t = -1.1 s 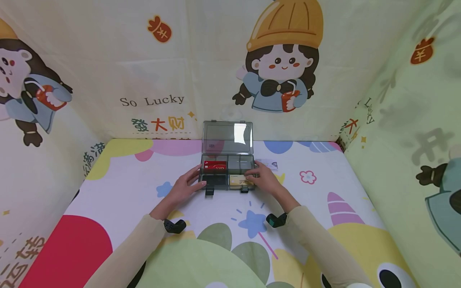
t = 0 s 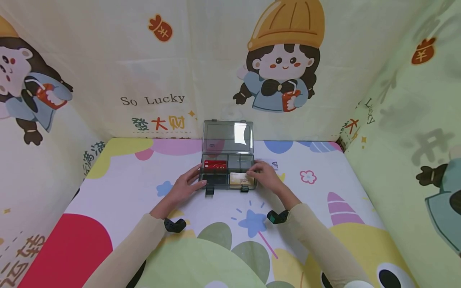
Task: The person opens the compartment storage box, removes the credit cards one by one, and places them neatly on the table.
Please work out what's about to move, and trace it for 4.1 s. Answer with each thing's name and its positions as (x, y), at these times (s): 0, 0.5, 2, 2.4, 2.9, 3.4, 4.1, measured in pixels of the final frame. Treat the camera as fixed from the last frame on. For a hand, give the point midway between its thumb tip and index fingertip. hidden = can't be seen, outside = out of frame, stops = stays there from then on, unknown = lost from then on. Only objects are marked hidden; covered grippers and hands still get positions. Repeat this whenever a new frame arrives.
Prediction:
gold VIP card: (241, 179) (242, 180) (241, 179) (242, 180) (243, 174) (250, 163) (259, 166)
right hand: (248, 175) (246, 178) (247, 176) (250, 178) (252, 172) (260, 164) (268, 162)

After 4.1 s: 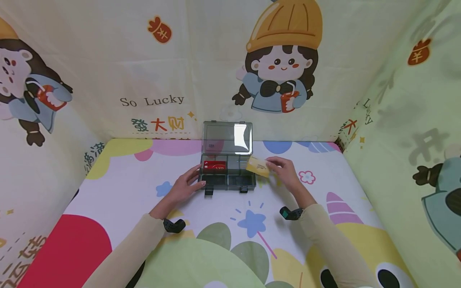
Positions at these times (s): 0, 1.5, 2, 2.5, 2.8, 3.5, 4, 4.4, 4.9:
gold VIP card: (258, 166) (269, 179) stops
right hand: (267, 162) (274, 173) (273, 174) (273, 174) (275, 176) (276, 173) (269, 165) (262, 165) (253, 165)

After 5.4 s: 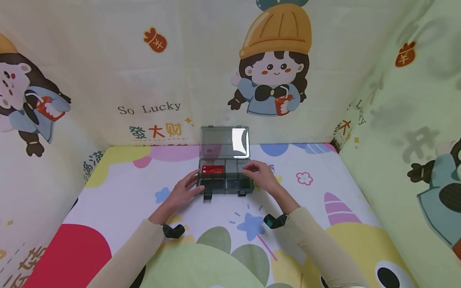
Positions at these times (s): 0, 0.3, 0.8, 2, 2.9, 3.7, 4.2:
right hand: (243, 171) (237, 173) (231, 174) (223, 178) (216, 183) stops

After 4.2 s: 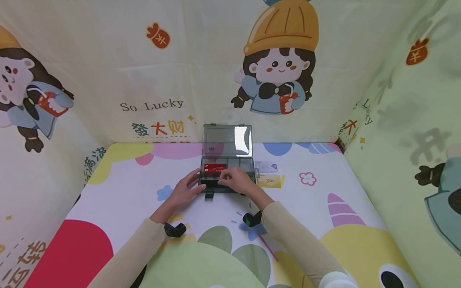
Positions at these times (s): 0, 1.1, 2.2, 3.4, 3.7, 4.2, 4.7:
black credit card: (214, 182) (215, 180) (230, 171) (250, 172) (254, 173) (260, 177) (269, 181)
right hand: (218, 184) (221, 177) (237, 170) (257, 169) (261, 171) (268, 175) (276, 178)

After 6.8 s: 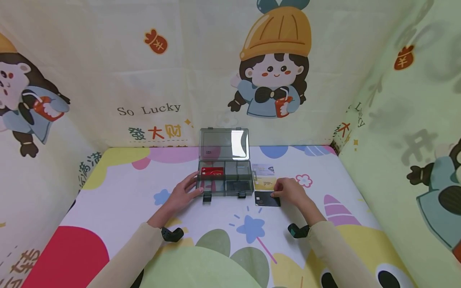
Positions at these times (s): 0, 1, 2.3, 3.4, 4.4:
right hand: (274, 195) (272, 189) (247, 174) (231, 171) (221, 170)

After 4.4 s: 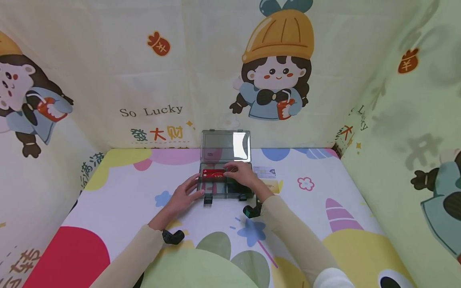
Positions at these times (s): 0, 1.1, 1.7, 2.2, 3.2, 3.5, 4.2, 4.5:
red VIP card: (214, 174) (213, 174) (214, 174) (212, 173) (213, 169) (212, 168) (221, 175) (226, 175)
right hand: (223, 172) (218, 172) (218, 173) (219, 172) (220, 169) (219, 167) (227, 170) (232, 171)

